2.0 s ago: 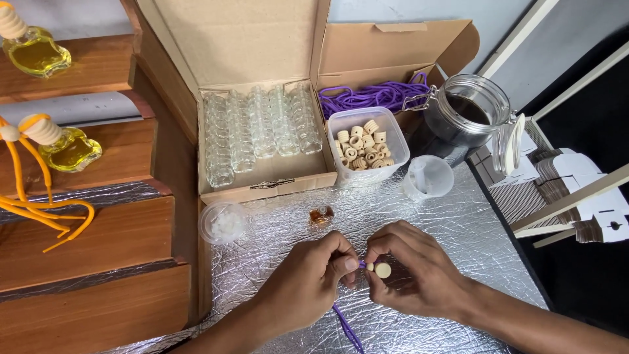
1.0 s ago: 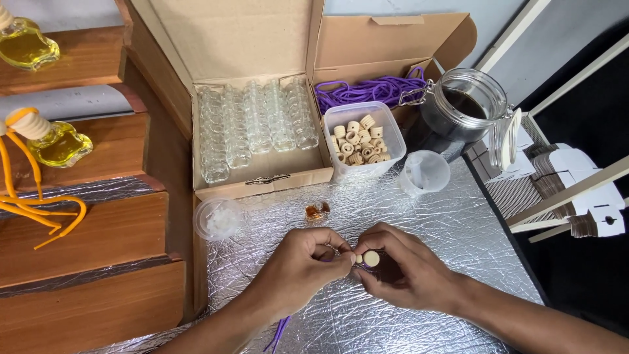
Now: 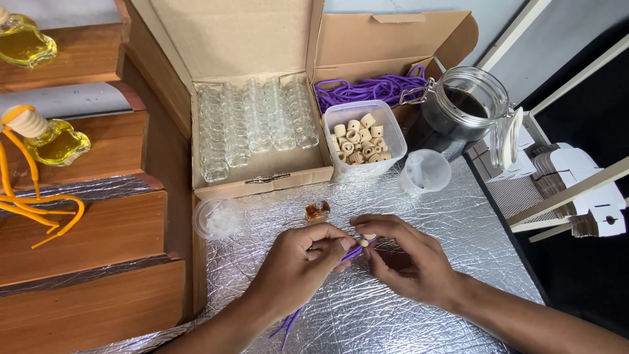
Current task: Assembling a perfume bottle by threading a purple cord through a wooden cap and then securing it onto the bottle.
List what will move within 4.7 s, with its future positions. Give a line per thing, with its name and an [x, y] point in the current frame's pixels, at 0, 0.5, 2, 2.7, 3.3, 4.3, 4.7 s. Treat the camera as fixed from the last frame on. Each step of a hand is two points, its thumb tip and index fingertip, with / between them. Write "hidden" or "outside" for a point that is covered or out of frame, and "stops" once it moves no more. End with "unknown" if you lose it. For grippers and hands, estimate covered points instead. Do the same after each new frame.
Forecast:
purple cord: [292, 319] [291, 324] [301, 318] [309, 300] [287, 321] [289, 321] [352, 249]
left hand: [350, 248]/[357, 252] [356, 260]/[359, 257] [355, 266]/[355, 266] [353, 261]/[353, 257] [353, 280]/[351, 272] [359, 265]/[359, 275] [351, 257]/[351, 276]

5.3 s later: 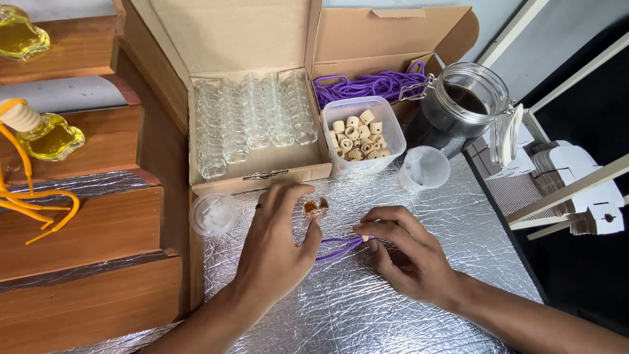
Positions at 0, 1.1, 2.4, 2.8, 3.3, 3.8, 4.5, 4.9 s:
wooden bottle cap with bead: [368, 237] [368, 209] [361, 207] [362, 213] [363, 214] [363, 219] stops
purple cord: [334, 250] [334, 212] [320, 209] [317, 213] [313, 216] [302, 215] stops
small glass bottle of amber perfume: [316, 207] [360, 244] [351, 230] [351, 236] [352, 231] [352, 235] [355, 239] [354, 241]
left hand: [317, 221]/[312, 190] [350, 241]/[367, 237] [338, 227]/[358, 218] [339, 233]/[357, 226] [348, 239]/[359, 219] [355, 250]/[353, 233] [347, 237]/[364, 225] [344, 236]/[351, 229]
right hand: [372, 245]/[358, 232] [379, 214]/[367, 201] [375, 217]/[365, 197] [377, 224]/[365, 204] [377, 226]/[367, 205] [375, 230]/[366, 211] stops

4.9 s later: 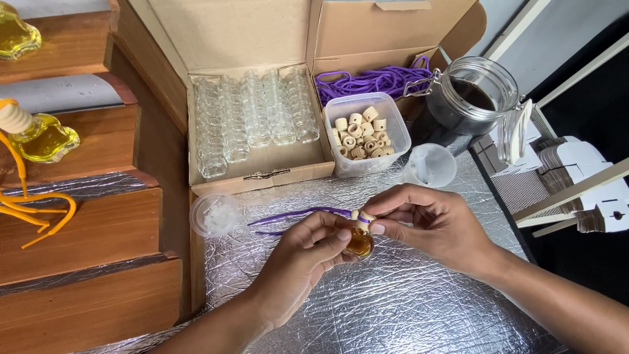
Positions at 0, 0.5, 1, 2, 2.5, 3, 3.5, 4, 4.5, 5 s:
left hand: [347, 237]/[355, 229] [348, 242]/[355, 231] [357, 248]/[364, 231] [358, 249]/[357, 228] [340, 225]/[345, 227] [353, 243]/[364, 227] [361, 253]/[353, 228] [360, 255]/[349, 233] [360, 256]/[347, 234] [362, 255]/[349, 247]
right hand: [378, 233]/[369, 212] [378, 234]/[368, 214] [376, 234]/[366, 214] [374, 233]/[366, 214] [373, 235]/[366, 216] [377, 235]/[360, 206] [376, 241]/[360, 214] [374, 243]/[357, 217] [373, 245]/[358, 218] [377, 236]/[363, 207]

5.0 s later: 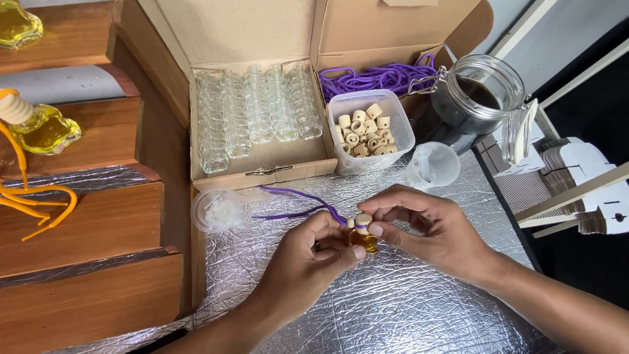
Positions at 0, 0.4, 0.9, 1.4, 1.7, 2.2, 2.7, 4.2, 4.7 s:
wooden bottle cap with bead: [363, 222] [364, 219] [363, 220] [363, 219] [355, 204] [374, 182] [335, 188] [319, 189] [319, 188]
purple cord: [305, 202] [304, 203] [304, 204] [303, 203] [298, 193] [327, 225] [312, 248] [295, 204] [258, 208]
small glass bottle of amber perfume: [363, 241] [358, 237] [358, 239] [356, 235] [352, 219] [364, 199] [333, 203] [316, 200] [316, 200]
left hand: [363, 253]/[351, 245] [358, 251]/[354, 234] [357, 252]/[356, 234] [357, 249]/[353, 233] [347, 234]/[342, 218] [307, 212]/[327, 194] [303, 213]/[311, 191] [340, 241]/[339, 234] [326, 232]/[315, 212]
right hand: [379, 234]/[365, 205] [372, 237]/[356, 216] [371, 238]/[355, 216] [368, 236]/[352, 218] [368, 232]/[357, 206] [386, 209]/[373, 182] [347, 208]/[334, 186] [328, 206]/[318, 182] [328, 207]/[319, 181]

